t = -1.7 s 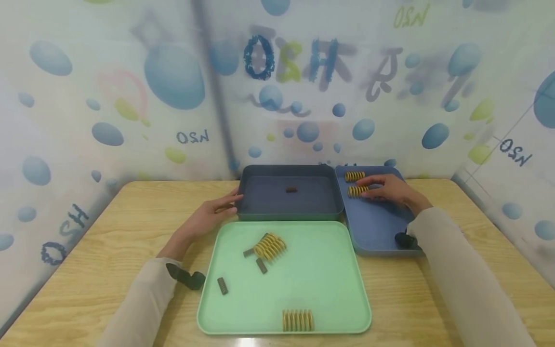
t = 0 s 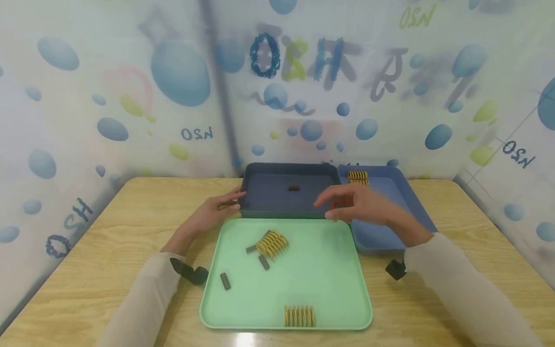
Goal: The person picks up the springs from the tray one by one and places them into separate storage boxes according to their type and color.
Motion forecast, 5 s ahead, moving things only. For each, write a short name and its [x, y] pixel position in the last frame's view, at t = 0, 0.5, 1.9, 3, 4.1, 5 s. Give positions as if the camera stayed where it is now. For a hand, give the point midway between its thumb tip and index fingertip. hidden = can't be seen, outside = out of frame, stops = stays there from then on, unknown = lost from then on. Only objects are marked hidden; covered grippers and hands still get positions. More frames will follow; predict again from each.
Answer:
yellow coil spring: [277, 247] [277, 247] [279, 253] [285, 256] [286, 255] [304, 229]
right hand: [320, 212] [302, 243] [284, 249] [282, 257] [283, 257] [302, 231]

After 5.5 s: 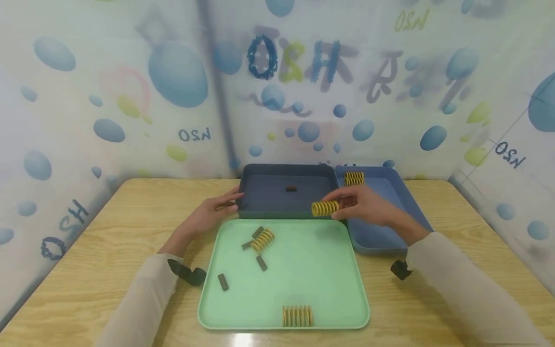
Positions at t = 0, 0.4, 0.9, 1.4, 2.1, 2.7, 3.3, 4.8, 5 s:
yellow coil spring: [325, 208] [342, 198] [356, 192] [363, 185] [361, 184] [362, 191] [363, 193] hidden [363, 191]
right hand: [323, 209] [341, 199] [354, 194] [362, 188] [361, 186] [360, 193] [362, 194] [324, 195] [316, 211]

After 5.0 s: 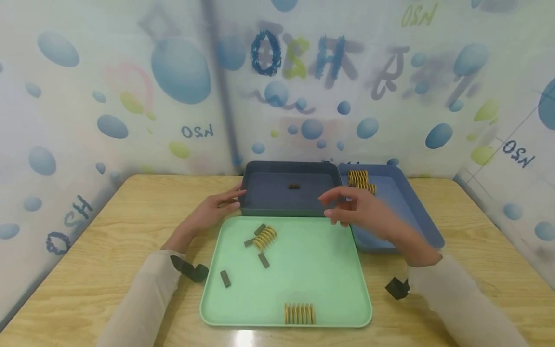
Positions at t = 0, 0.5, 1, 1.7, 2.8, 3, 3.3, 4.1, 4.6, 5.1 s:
yellow coil spring: [300, 313] [300, 313] [300, 313] [300, 313] [301, 312] [302, 311] [301, 311] [310, 289] [321, 268] [335, 245]
right hand: [319, 209] [306, 248] [301, 271] [296, 310] [294, 315] [294, 314] [294, 313] [306, 290] [317, 269] [331, 247]

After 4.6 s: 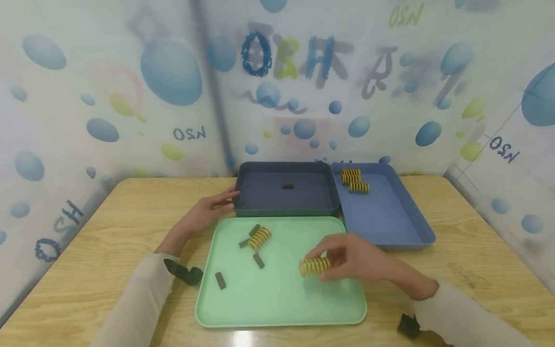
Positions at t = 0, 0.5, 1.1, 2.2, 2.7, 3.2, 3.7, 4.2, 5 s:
yellow coil spring: [315, 266] [328, 243] [345, 220] [362, 200] [361, 200] [360, 199] stops
right hand: [311, 268] [324, 245] [340, 223] [357, 203] [356, 202] [355, 201] [356, 200] [350, 192] [327, 204]

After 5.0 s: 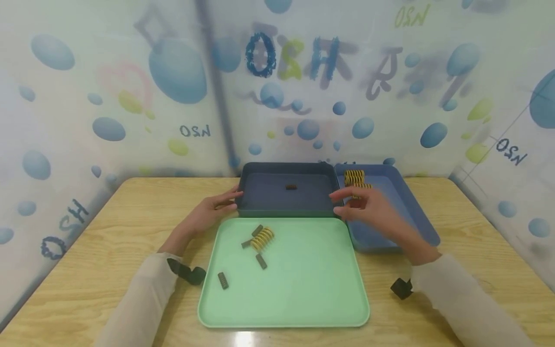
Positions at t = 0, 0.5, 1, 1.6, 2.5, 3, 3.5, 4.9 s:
small brown spring: [261, 261] [261, 261] [261, 261] [261, 261] [261, 261] [262, 261] [264, 265] [273, 232]
right hand: [330, 205] [301, 221] [270, 243] [258, 254] [255, 264] [260, 263] [260, 267] [268, 236]

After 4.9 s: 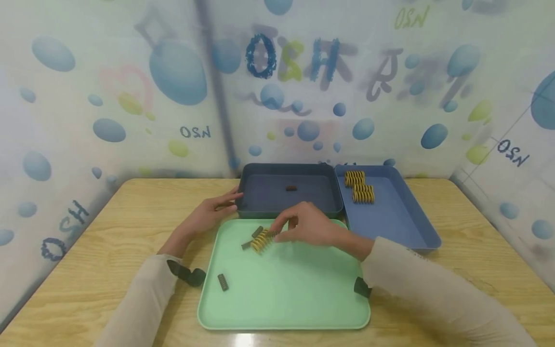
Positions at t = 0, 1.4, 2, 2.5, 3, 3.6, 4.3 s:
small brown spring: [273, 233] [288, 194] [291, 194] [293, 194] [293, 197] [295, 195] [295, 208]
right hand: [268, 237] [284, 196] [286, 195] [288, 196] [289, 198] [291, 196] [289, 191]

